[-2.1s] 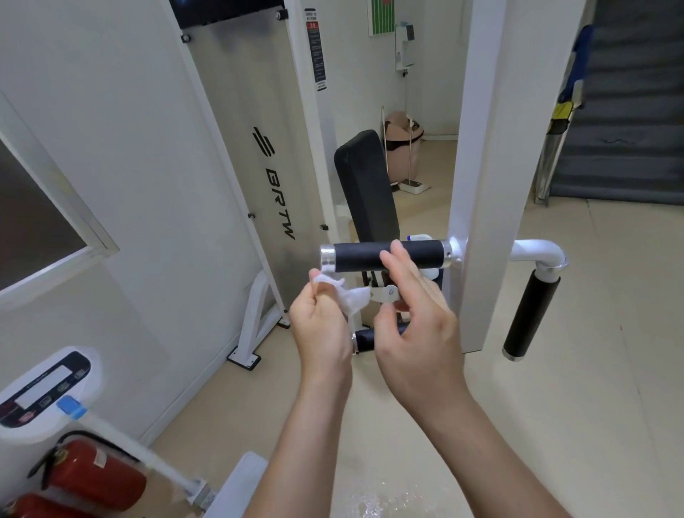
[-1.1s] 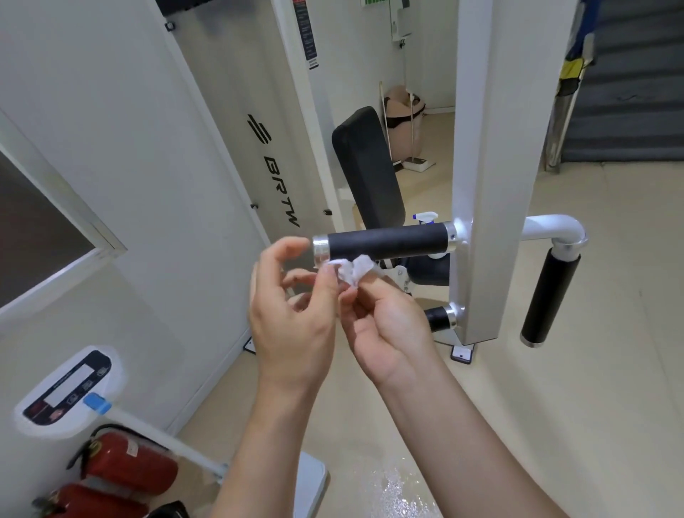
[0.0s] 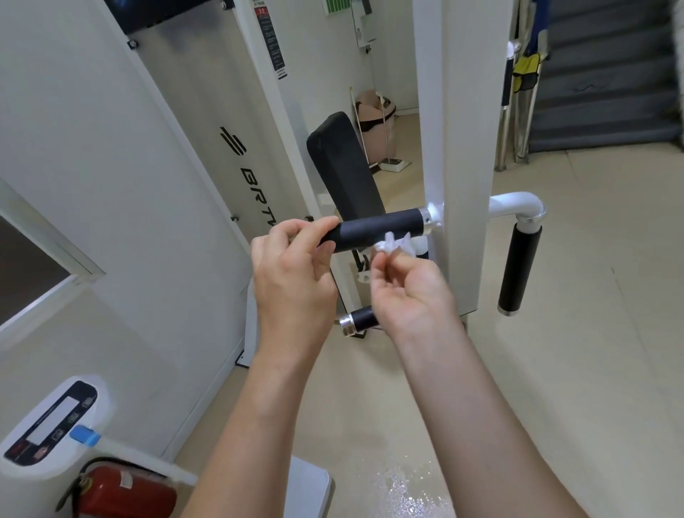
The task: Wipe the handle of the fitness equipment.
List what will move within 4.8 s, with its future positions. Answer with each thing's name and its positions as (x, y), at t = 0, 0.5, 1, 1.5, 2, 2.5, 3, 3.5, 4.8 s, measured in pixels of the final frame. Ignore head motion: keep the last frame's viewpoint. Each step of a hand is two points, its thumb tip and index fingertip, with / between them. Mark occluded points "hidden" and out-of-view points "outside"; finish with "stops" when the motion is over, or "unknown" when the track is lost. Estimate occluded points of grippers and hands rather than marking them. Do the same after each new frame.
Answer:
white cleaning wipe: (395, 246) (416, 240) (427, 275) (412, 361) (431, 362) (426, 327) (434, 300) (425, 295) (412, 299)
left hand: (321, 241)/(333, 216) (316, 240)/(327, 216) (394, 268)/(389, 257) (404, 348)/(422, 358) (415, 346)/(423, 319) (414, 302)/(407, 308) (433, 301)/(420, 291) (408, 311)/(401, 286) (342, 331)/(345, 314)
right hand: (378, 247)/(388, 236) (397, 241)/(399, 233) (426, 268)/(422, 269) (414, 358)/(398, 344) (429, 358)/(422, 353) (433, 329)/(429, 328) (455, 319)/(450, 299) (444, 296)/(465, 268) (443, 335)/(417, 305)

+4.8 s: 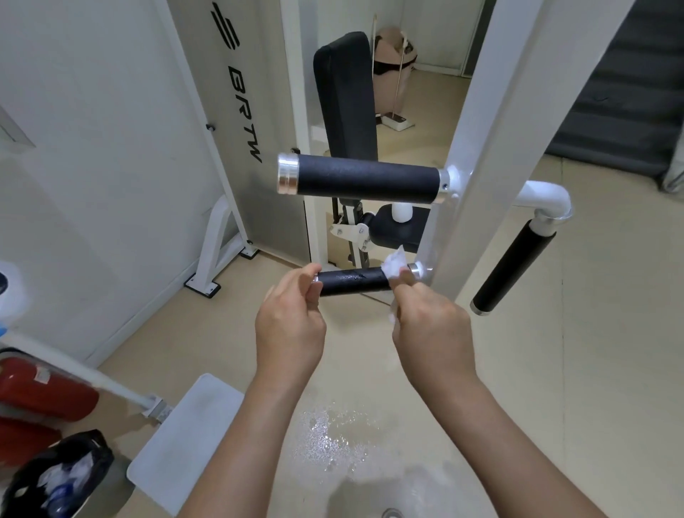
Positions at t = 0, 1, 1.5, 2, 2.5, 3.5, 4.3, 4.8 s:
white cleaning wipe: (394, 266) (380, 259) (378, 263) (349, 259) (342, 262) (310, 272) (334, 287) (358, 285)
left hand: (309, 282)/(316, 264) (312, 285)/(323, 264) (310, 283)/(319, 265) (308, 281)/(318, 264) (309, 282)/(315, 262) (310, 279)/(307, 243) (315, 277)/(323, 261) (319, 287)/(323, 252)
right hand: (417, 312)/(398, 273) (400, 289)/(387, 260) (395, 295)/(382, 277) (366, 274)/(356, 263) (360, 289)/(352, 277) (317, 280)/(314, 272) (330, 298)/(336, 292) (349, 283)/(362, 272)

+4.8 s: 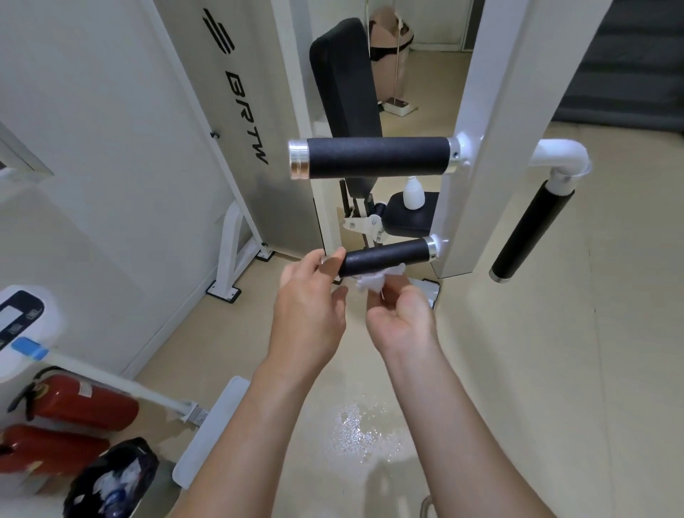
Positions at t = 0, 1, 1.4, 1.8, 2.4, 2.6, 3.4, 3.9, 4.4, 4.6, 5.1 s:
white cleaning wipe: (378, 278) (414, 272) (336, 290) (375, 312) (445, 325) (469, 316) outside outside outside outside outside
left hand: (339, 284)/(340, 248) (349, 292)/(357, 254) (321, 297)/(324, 260) (335, 302)/(344, 276) (342, 311)/(347, 278) (374, 302)/(383, 289) outside outside outside outside outside
right hand: (369, 277)/(381, 264) (423, 267)/(435, 260) (337, 286)/(341, 268) (376, 307)/(386, 292) (428, 329)/(449, 310) (451, 323)/(450, 286) outside outside outside outside outside

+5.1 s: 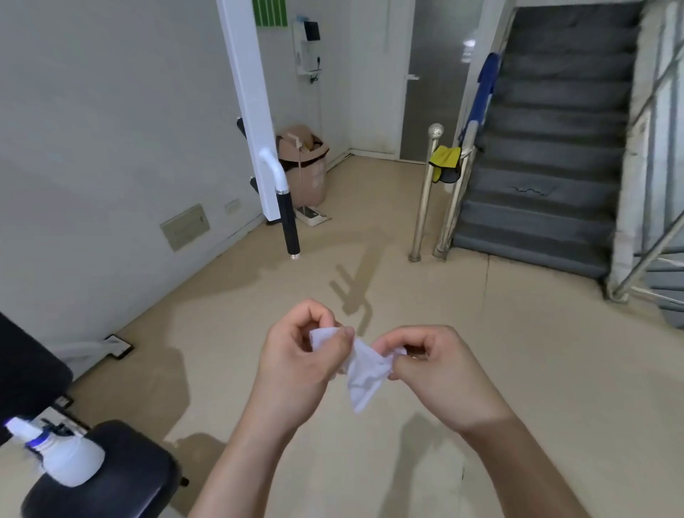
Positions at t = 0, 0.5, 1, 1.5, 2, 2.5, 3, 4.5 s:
white cleaning wipe: (361, 365) (343, 242) (312, 204) (315, 191) (297, 195) (304, 190) (293, 192) (288, 198)
left hand: (350, 331)/(329, 346) (336, 244)/(348, 234) (302, 204)/(298, 197) (312, 202)/(314, 181) (282, 192)/(277, 182) (308, 192)/(301, 179) (290, 194)/(290, 186) (289, 192)/(290, 188)
right hand: (396, 364)/(368, 363) (350, 241)/(351, 232) (315, 203)/(313, 196) (310, 196)/(305, 191) (294, 197)/(296, 191) (301, 195)/(302, 191) (295, 196)/(294, 202) (294, 197)/(284, 185)

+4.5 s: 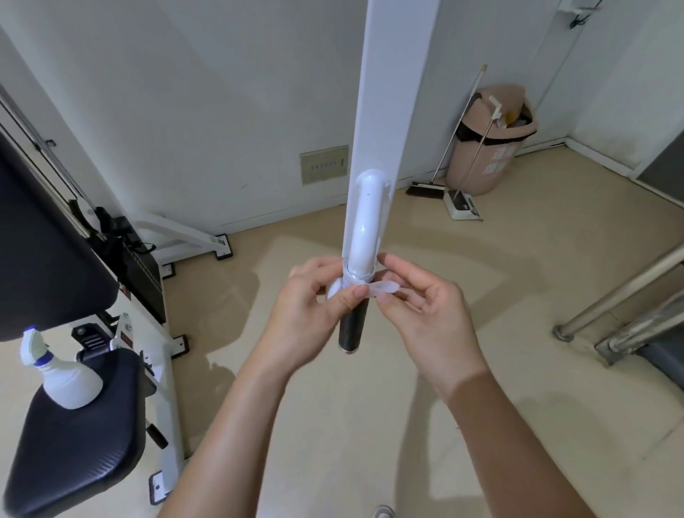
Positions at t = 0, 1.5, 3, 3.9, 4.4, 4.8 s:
white cleaning wipe: (363, 288) (367, 294) (357, 289) (340, 307) (335, 300) (338, 295)
left hand: (370, 281)/(378, 273) (383, 295)/(379, 292) (341, 279)/(345, 278) (296, 297)/(311, 293) (351, 306)/(346, 285) (352, 298)/(352, 282)
right hand: (377, 292)/(374, 257) (364, 311)/(381, 277) (343, 286)/(349, 276) (336, 303)/(330, 294) (355, 314)/(351, 307) (356, 318)/(353, 306)

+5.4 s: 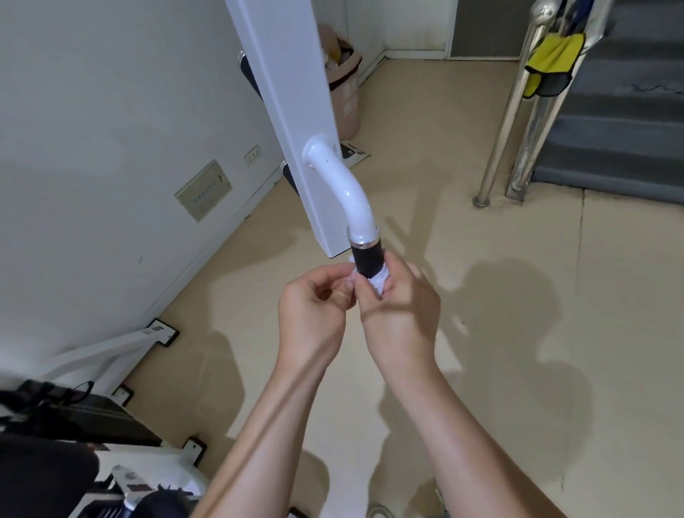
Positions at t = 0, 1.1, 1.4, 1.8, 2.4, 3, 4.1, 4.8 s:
white cleaning wipe: (374, 280) (360, 300) (360, 305) (354, 304) (349, 316) (358, 324) (366, 330) (367, 323)
left hand: (351, 281)/(363, 269) (340, 313)/(344, 276) (334, 308)/(348, 279) (347, 306)/(346, 281) (324, 327)/(342, 292) (339, 342)/(350, 326) (356, 325)/(358, 321) (365, 321)/(378, 308)
right hand: (357, 275)/(364, 261) (356, 303)/(349, 291) (359, 306)/(344, 280) (352, 314)/(333, 298) (342, 323)/(333, 290) (353, 332)/(343, 314) (383, 324)/(381, 311) (373, 309)/(365, 293)

